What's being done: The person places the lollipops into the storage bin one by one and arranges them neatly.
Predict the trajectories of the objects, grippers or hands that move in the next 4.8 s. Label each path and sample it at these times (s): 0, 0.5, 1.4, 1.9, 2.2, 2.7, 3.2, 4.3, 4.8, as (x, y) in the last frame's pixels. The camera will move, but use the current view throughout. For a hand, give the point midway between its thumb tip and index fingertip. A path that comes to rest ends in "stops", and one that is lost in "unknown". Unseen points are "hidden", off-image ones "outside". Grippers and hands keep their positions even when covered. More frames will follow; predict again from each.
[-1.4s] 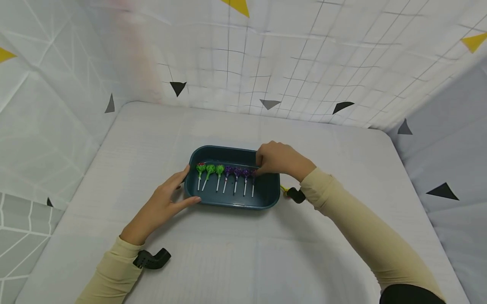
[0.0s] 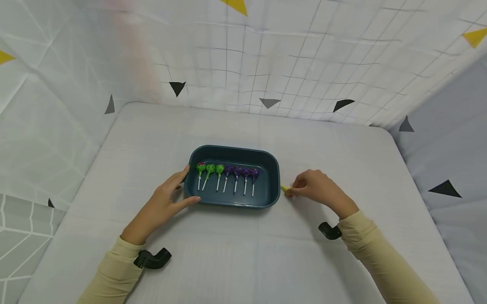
yellow lollipop: (285, 190) (292, 196) (294, 196) (294, 196) (294, 196) (295, 188) (293, 182) (277, 174) (267, 176)
right hand: (296, 193) (299, 193) (297, 194) (297, 194) (297, 192) (298, 185) (297, 180) (281, 172) (272, 173)

